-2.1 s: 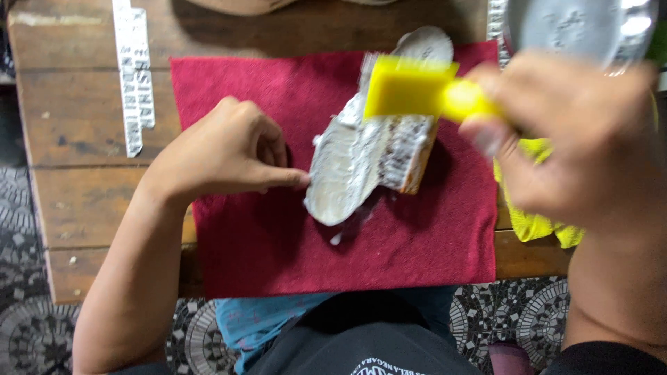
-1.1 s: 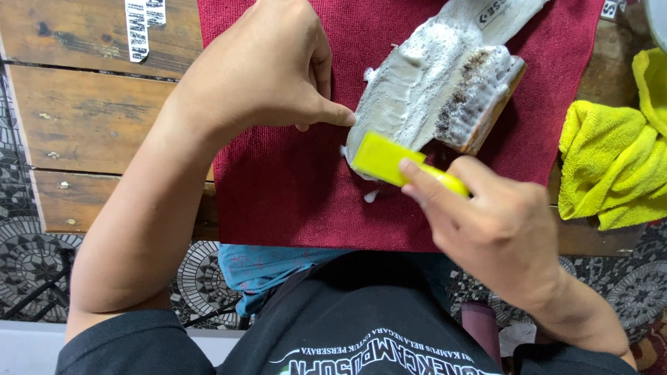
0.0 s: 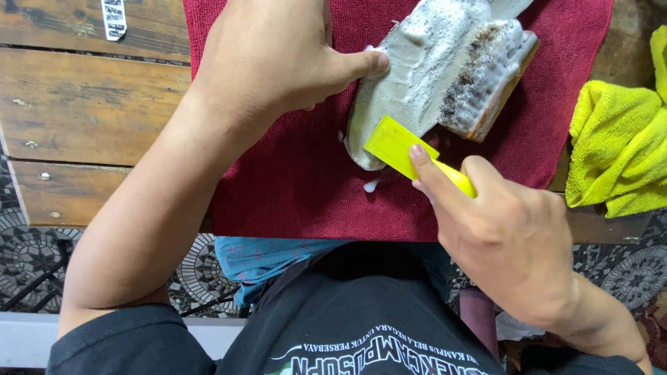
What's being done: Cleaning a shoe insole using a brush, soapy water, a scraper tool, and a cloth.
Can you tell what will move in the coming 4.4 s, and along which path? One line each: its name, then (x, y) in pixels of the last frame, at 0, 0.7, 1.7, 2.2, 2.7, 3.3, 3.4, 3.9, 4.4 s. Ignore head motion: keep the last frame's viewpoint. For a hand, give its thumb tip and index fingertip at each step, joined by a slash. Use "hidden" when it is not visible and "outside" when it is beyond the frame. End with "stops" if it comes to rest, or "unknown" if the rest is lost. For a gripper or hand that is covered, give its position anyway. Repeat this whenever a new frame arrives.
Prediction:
yellow wire brush: (415, 156) (407, 119) (409, 145) (396, 152) (417, 98) (420, 111) (416, 99) (391, 196) (395, 131)
left hand: (380, 60)/(315, 22) (373, 49)/(320, 90) (374, 51)/(323, 94) (373, 54)/(318, 94) stops
right hand: (423, 179)/(413, 154) (413, 151)/(408, 120) (422, 168)/(407, 143) (407, 176)/(397, 149) (422, 125)/(419, 96) (425, 144)/(426, 108) (417, 131)/(420, 95) (419, 216)/(390, 190) (396, 160)/(397, 124)

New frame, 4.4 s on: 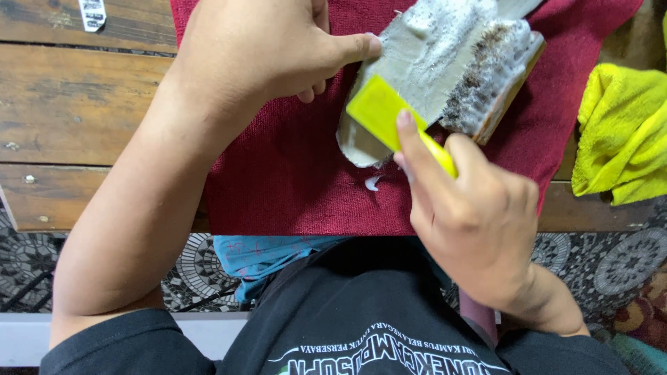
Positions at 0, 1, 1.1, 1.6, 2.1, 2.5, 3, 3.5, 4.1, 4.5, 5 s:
yellow wire brush: (398, 122) (408, 119) (417, 140) (406, 109) (434, 166) (401, 123) (436, 162) (391, 140) (416, 90) (432, 166) (501, 130)
left hand: (375, 42)/(314, 83) (372, 39)/(307, 76) (373, 42)/(308, 74) (368, 60)/(313, 81) (372, 65)/(308, 71) (368, 66)/(306, 74) (371, 74)/(316, 63) (356, 85)/(329, 76) (355, 84)/(333, 86) (358, 85)/(335, 79) (360, 84)/(337, 81)
right hand: (400, 152)/(401, 115) (413, 153)/(416, 113) (419, 169)/(422, 130) (410, 141)/(411, 106) (446, 197)/(437, 160) (408, 158)/(404, 118) (442, 194)/(436, 149) (404, 166)/(393, 134) (421, 134)/(427, 85) (440, 200)/(435, 158) (536, 161)/(504, 143)

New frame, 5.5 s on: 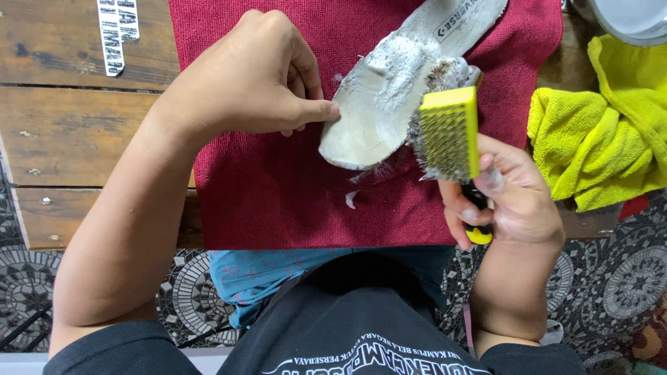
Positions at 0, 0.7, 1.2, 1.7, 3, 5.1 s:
yellow wire brush: (452, 146) (388, 87) (385, 97) (373, 124) (390, 85) hidden
left hand: (334, 112)/(313, 118) (323, 117)/(315, 126) (305, 114)/(315, 116) (311, 118)/(314, 118) (315, 124)/(312, 123) (333, 120)/(321, 117)
right hand: (480, 169)/(439, 166) (403, 88)/(412, 80) (410, 88)/(411, 74) (389, 103)/(395, 105) (413, 81)/(410, 66) unknown

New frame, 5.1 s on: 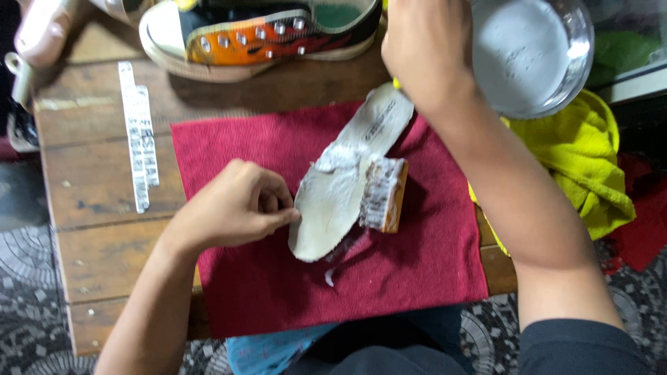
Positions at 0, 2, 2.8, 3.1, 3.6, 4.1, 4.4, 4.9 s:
wooden scrub brush: (384, 194) (385, 208) (396, 189) (357, 147) (333, 180) (327, 221) (319, 201) (313, 238)

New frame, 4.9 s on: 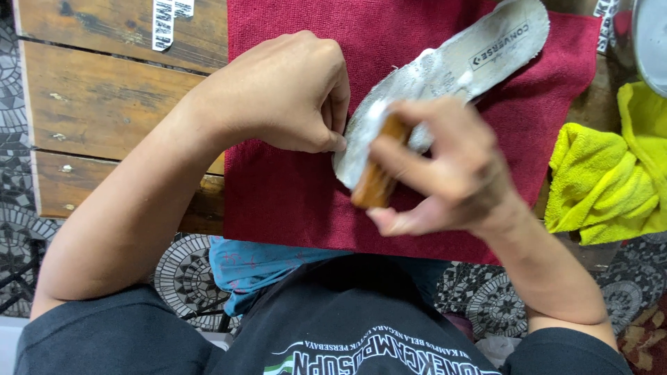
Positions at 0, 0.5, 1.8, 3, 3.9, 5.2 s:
wooden scrub brush: (377, 158) (360, 154) (432, 85) (455, 73) (439, 106) (444, 102)
right hand: (367, 198)/(379, 136) (350, 196)/(358, 135) (388, 127)/(438, 68) (409, 109)/(466, 60) (397, 138)/(451, 87) (395, 136)/(443, 86)

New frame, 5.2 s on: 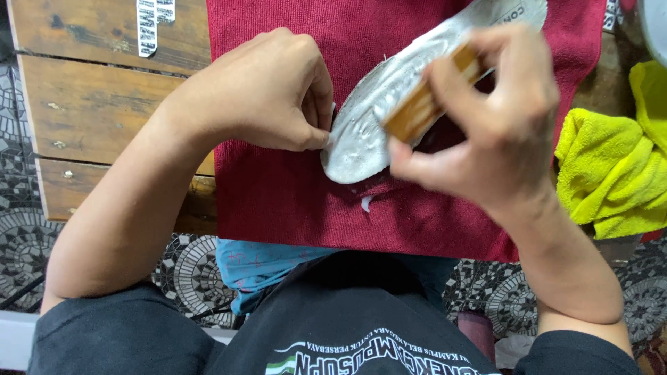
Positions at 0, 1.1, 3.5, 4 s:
wooden scrub brush: (429, 94) (407, 102) hidden hidden
left hand: (312, 134)/(318, 135) (313, 136)/(316, 136) (314, 127)/(309, 123) (330, 133)/(311, 129)
right hand: (382, 131)/(427, 77) (376, 136)/(401, 74) (649, 159)/outside unknown

